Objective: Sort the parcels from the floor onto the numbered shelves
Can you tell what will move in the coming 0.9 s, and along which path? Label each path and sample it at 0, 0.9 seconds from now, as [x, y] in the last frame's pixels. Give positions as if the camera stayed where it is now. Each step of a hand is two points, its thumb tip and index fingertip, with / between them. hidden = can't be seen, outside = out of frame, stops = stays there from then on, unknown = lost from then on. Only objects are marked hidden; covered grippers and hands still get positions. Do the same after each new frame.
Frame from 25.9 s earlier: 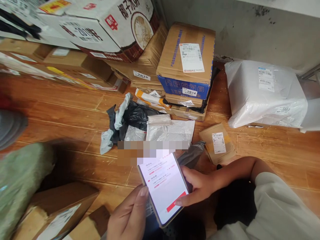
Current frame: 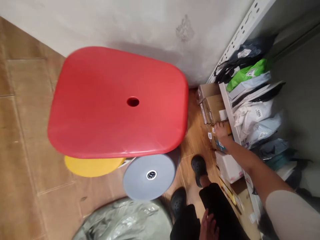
small brown cardboard box with white label: [220, 136] [210, 141]
right hand: [216, 129]/[214, 127] [208, 149]/[202, 144]

